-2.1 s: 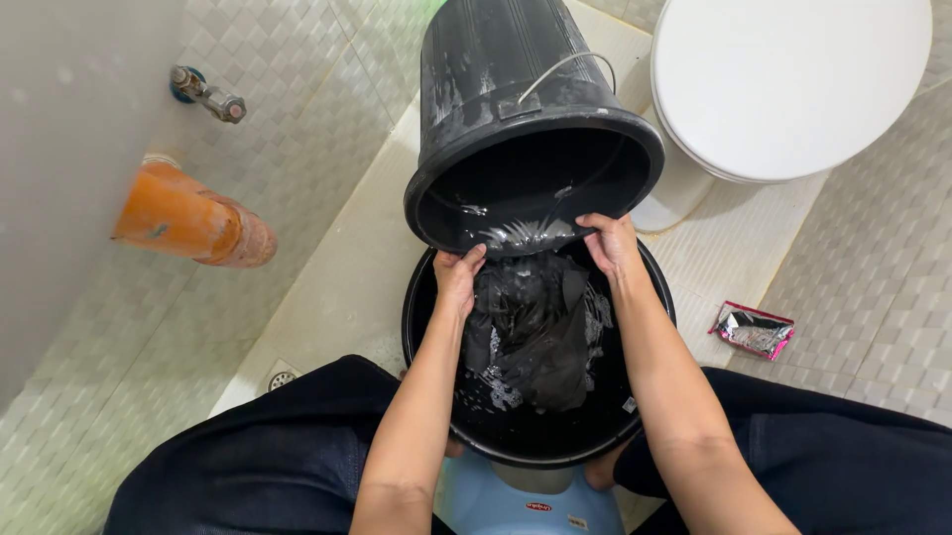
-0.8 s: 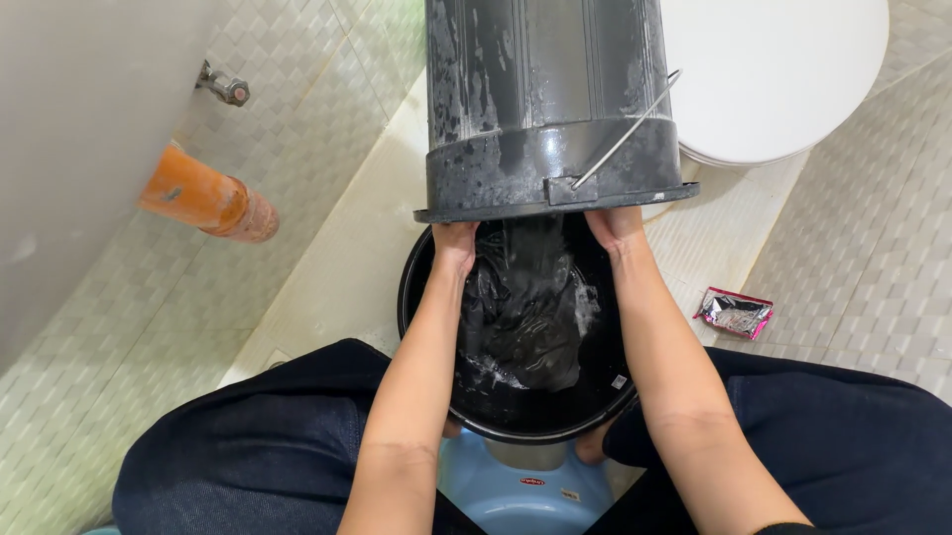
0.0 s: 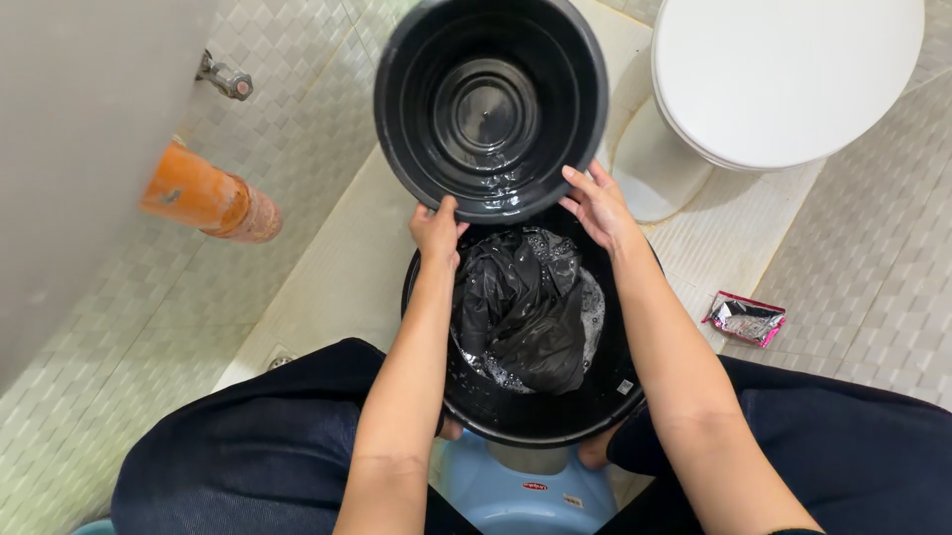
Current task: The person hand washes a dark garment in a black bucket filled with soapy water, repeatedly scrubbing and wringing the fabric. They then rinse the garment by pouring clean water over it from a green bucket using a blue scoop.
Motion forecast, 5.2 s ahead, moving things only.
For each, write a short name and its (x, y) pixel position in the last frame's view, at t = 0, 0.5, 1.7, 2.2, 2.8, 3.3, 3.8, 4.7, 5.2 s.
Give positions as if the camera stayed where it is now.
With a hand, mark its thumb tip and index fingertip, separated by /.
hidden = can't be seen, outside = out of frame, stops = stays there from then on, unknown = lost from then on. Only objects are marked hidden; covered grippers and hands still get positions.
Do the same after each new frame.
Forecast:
black bucket with wire handle: (489, 107) (439, 122) (427, 97) stops
left hand: (455, 199)/(449, 192) (437, 186)/(426, 188) (484, 414)/(498, 363) outside outside outside outside outside outside
right hand: (570, 175)/(572, 155) (651, 285)/(670, 286) (553, 223)/(552, 238) outside outside outside outside outside outside

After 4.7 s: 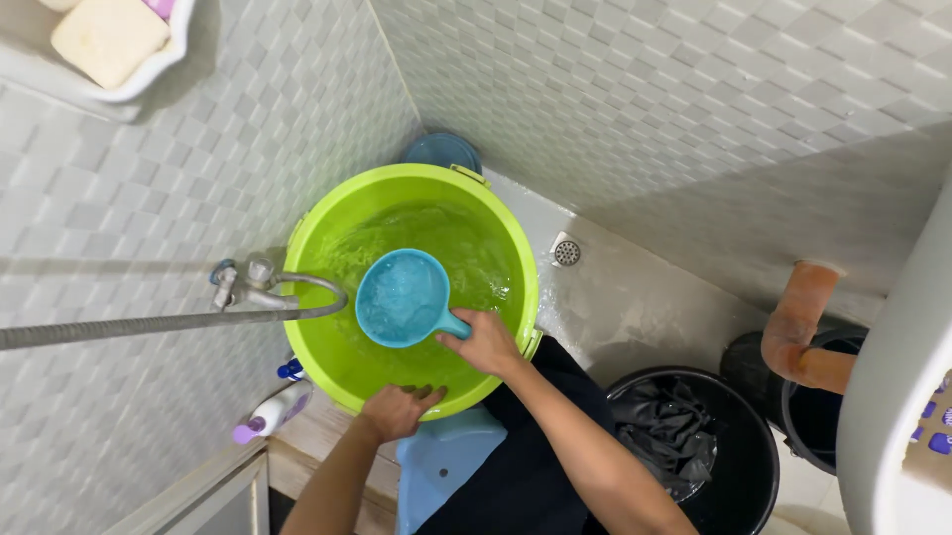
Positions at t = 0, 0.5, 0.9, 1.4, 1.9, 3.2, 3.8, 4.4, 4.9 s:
blue plastic water scoop: (405, 299) (482, 329) (630, 415) outside outside (482, 350) (451, 348) (559, 433) outside
left hand: (416, 419)/(442, 389) (400, 421)/(428, 388) (392, 432)/(423, 402) (415, 458)/(445, 438) outside (420, 384)/(412, 350) (415, 381)/(399, 349) (519, 447)/(509, 393) outside
right hand: (440, 336)/(447, 327) (503, 387)/(511, 369) (611, 473)/(622, 459) outside outside (479, 428)/(487, 404) (455, 380)/(472, 370) (547, 499)/(555, 481) outside

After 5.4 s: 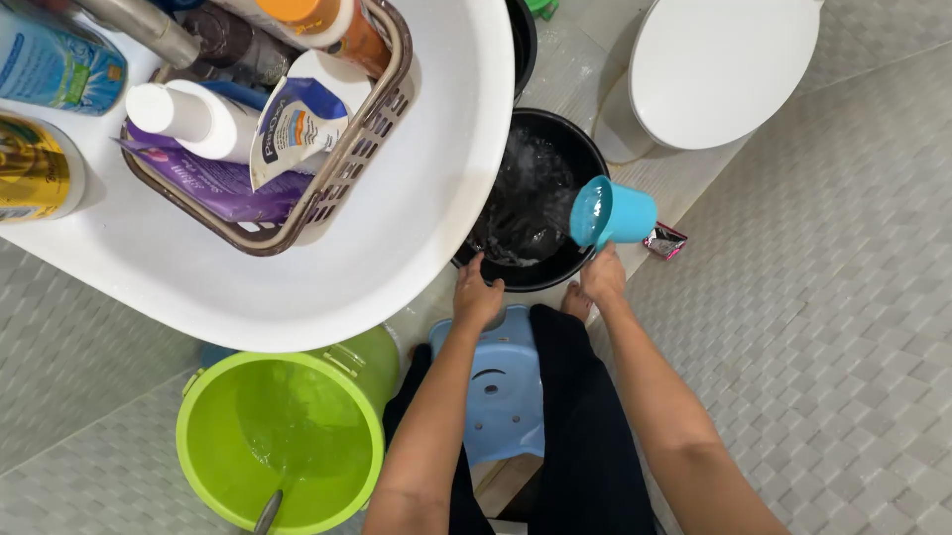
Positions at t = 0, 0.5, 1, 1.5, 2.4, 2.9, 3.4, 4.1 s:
blue plastic water scoop: (613, 214) (593, 186) (264, 336) (309, 340) (334, 312) (555, 235) (622, 195) (325, 339)
left hand: (501, 281)/(478, 251) (462, 294)/(435, 286) (286, 380)/(253, 379) (304, 401)/(280, 405) (306, 363)/(294, 357) (511, 282)/(496, 252) (522, 276)/(506, 244) (343, 371)/(311, 361)
right hand: (589, 261)/(610, 244) (569, 262)/(583, 231) (327, 378)/(313, 356) (344, 370)/(336, 346) (380, 353)/(375, 330) (560, 278)/(568, 261) (596, 280)/(609, 243) (384, 366)/(380, 355)

